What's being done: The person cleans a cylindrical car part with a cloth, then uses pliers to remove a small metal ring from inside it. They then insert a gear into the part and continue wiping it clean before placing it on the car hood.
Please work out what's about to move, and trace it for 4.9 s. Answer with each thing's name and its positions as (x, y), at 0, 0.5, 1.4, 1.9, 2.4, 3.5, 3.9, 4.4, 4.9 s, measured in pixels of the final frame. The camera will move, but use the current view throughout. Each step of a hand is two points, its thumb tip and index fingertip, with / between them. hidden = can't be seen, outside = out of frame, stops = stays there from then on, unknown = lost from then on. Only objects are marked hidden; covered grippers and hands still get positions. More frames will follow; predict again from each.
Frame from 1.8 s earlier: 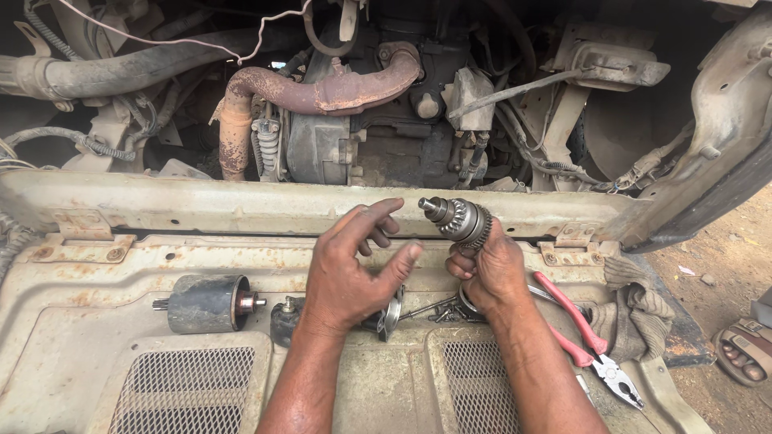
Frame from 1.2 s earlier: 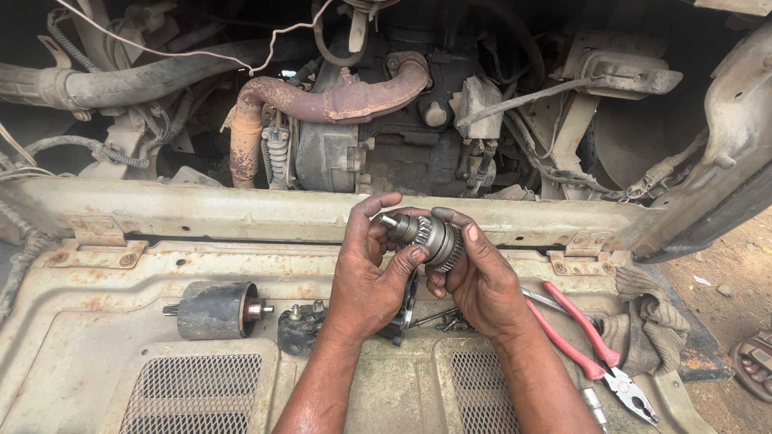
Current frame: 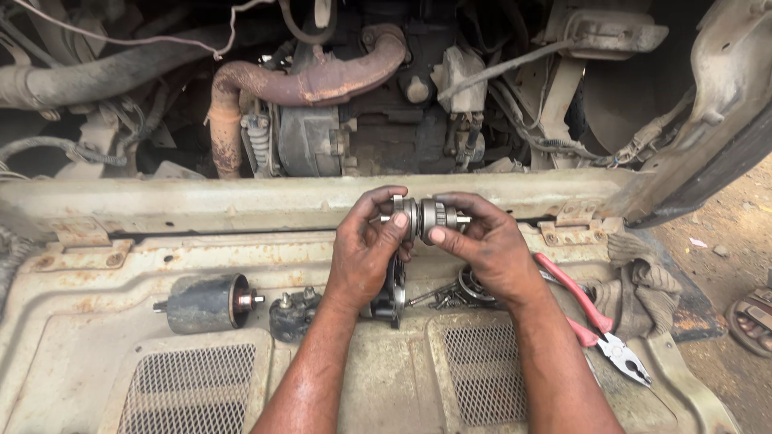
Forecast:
metal pinion gear assembly: (422, 217) (423, 224) (420, 221) (407, 221) (416, 225) (422, 237) (421, 237) (427, 276) (413, 284)
dirty beige cloth: (637, 289) (637, 289) (637, 289) (637, 289) (637, 289) (637, 289) (637, 289) (637, 289) (662, 259)
left hand: (407, 218)/(405, 193) (413, 222)/(408, 202) (392, 212)/(400, 197) (379, 206)/(387, 197) (396, 213)/(398, 199) (409, 210)/(407, 204) (405, 210)/(401, 194) (438, 290)/(439, 266) (438, 249)/(434, 234)
right hand: (438, 232)/(436, 207) (430, 250)/(428, 210) (412, 263)/(432, 195) (402, 249)/(418, 203) (410, 245)/(418, 215) (410, 264)/(434, 195) (409, 262)/(431, 205) (491, 198)/(501, 190) (688, 245)/(694, 224)

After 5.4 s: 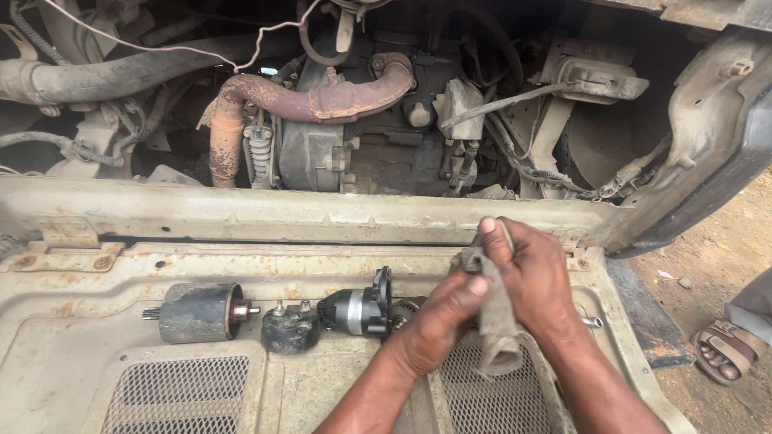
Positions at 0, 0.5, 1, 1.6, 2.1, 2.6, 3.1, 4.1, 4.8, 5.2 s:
black starter housing with silver band: (358, 310) (358, 310) (358, 310) (347, 299) (442, 223) (435, 227) (434, 225) (442, 249) (440, 254) (463, 248)
dirty beige cloth: (492, 304) (428, 316) (462, 329) (251, 280) (371, 320) (398, 319) (396, 323) (406, 339) (405, 344) (414, 341)
left hand: (472, 278)/(511, 268) (433, 254)/(434, 212) (494, 262)/(490, 231) (167, 216)/(222, 204) (411, 240)/(406, 233) (416, 242)/(414, 233) (413, 241)/(414, 230) (422, 229)/(430, 242) (429, 235)/(428, 253) (455, 265)/(435, 237)
right hand: (480, 227)/(485, 254) (493, 282)/(440, 250) (558, 302)/(480, 262) (357, 343)/(372, 253) (432, 256)/(495, 204) (421, 261)/(487, 209) (425, 261)/(486, 209) (461, 258)/(498, 196) (458, 261)/(488, 197) (518, 234)/(490, 211)

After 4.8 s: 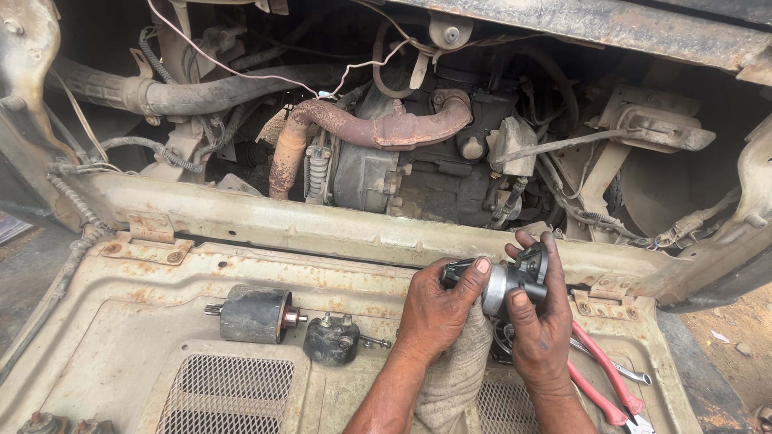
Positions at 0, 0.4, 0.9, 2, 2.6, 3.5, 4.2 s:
black starter housing with silver band: (503, 286) (525, 282) (492, 283) (491, 316) stops
dirty beige cloth: (458, 371) (467, 370) (395, 319) (538, 282) (598, 171) (533, 227) (516, 327)
left hand: (487, 265)/(481, 283) (511, 298)/(489, 267) (318, 220)/(384, 209) (537, 302)/(522, 223) (591, 157)/(652, 187) (512, 205)/(515, 238) (533, 228)/(543, 239)
right hand: (518, 294)/(550, 234) (578, 274)/(547, 248) (506, 288)/(533, 247) (545, 308)/(553, 264) (573, 191)/(580, 167) (544, 343)/(525, 264) (530, 268)/(569, 221)

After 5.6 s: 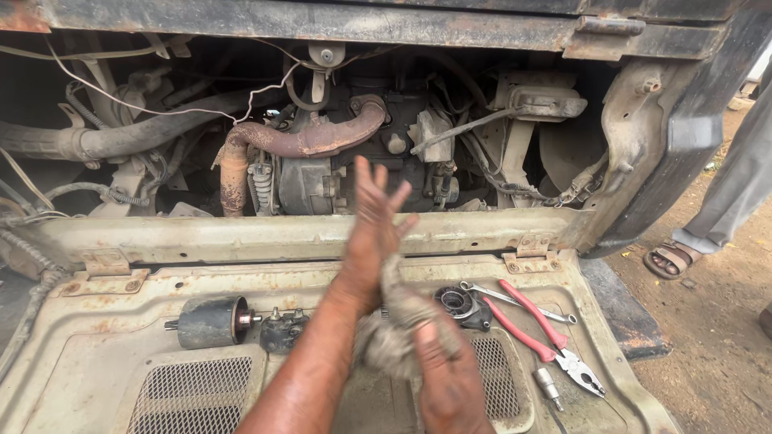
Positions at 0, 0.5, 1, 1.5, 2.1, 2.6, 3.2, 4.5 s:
dirty beige cloth: (398, 328) (478, 338) (523, 312) (504, 234) (530, 252) (552, 247) (556, 263) (464, 317)
left hand: (362, 185)/(356, 151) (459, 252)/(478, 224) (513, 305)/(510, 264) (466, 272)/(495, 264) (429, 246)/(478, 206) (441, 254)/(493, 211) (410, 239)/(464, 199) (494, 307)/(453, 186)
right hand: (428, 315)/(394, 286) (484, 232)/(477, 201) (520, 231)/(522, 198) (508, 232)/(512, 210) (538, 239)/(536, 217) (553, 227)/(534, 209) (568, 247)/(532, 233) (558, 274)/(524, 290)

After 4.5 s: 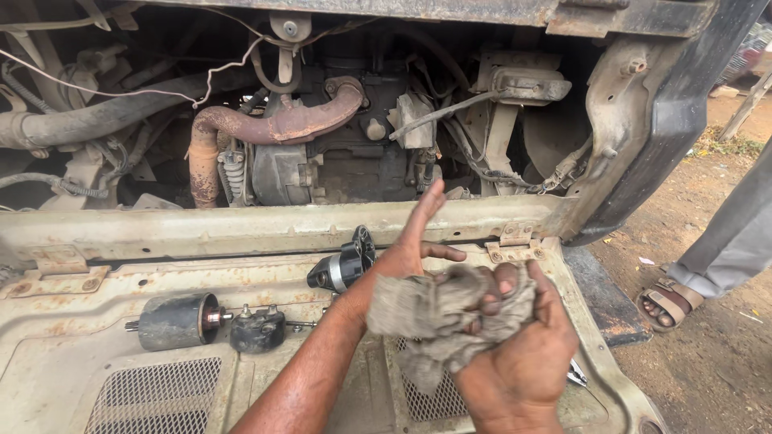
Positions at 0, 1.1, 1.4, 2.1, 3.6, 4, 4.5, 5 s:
dirty beige cloth: (446, 317) (400, 233) (483, 308) (406, 237) (505, 302) (364, 231) (384, 265) (409, 295)
left hand: (476, 306)/(436, 180) (398, 207)/(417, 205) (508, 290)/(491, 245) (432, 226)/(425, 216) (515, 294)/(476, 241) (355, 186)/(367, 166) (368, 227)/(382, 243) (405, 256)/(414, 272)
right hand: (543, 271)/(507, 288) (490, 299)/(447, 237) (499, 269)/(468, 264) (430, 315)/(462, 245) (589, 289)/(528, 216) (486, 349)/(425, 272) (473, 301)/(428, 263) (422, 332)/(405, 317)

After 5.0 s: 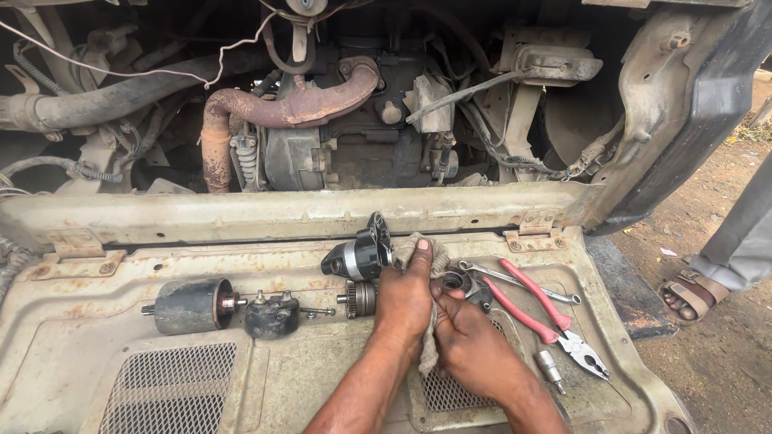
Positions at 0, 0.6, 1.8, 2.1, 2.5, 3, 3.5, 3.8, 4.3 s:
dirty beige cloth: (425, 283) (391, 256) (477, 264) (600, 286) (483, 295) (486, 303) (498, 343) (520, 278) (390, 243)
left hand: (422, 243)/(430, 260) (386, 226)/(405, 246) (486, 268)/(465, 219) (469, 298)/(450, 252) (466, 312)/(454, 257) (464, 313)/(449, 255) (491, 286)/(527, 244) (526, 306)/(507, 227) (393, 206)/(418, 211)
right hand: (438, 321)/(420, 305) (451, 361)/(408, 284) (484, 287)/(485, 263) (645, 275)/(619, 255) (500, 294)/(503, 282) (510, 302)/(503, 293) (490, 283)/(475, 267) (561, 253)/(535, 238) (469, 330)/(451, 258)

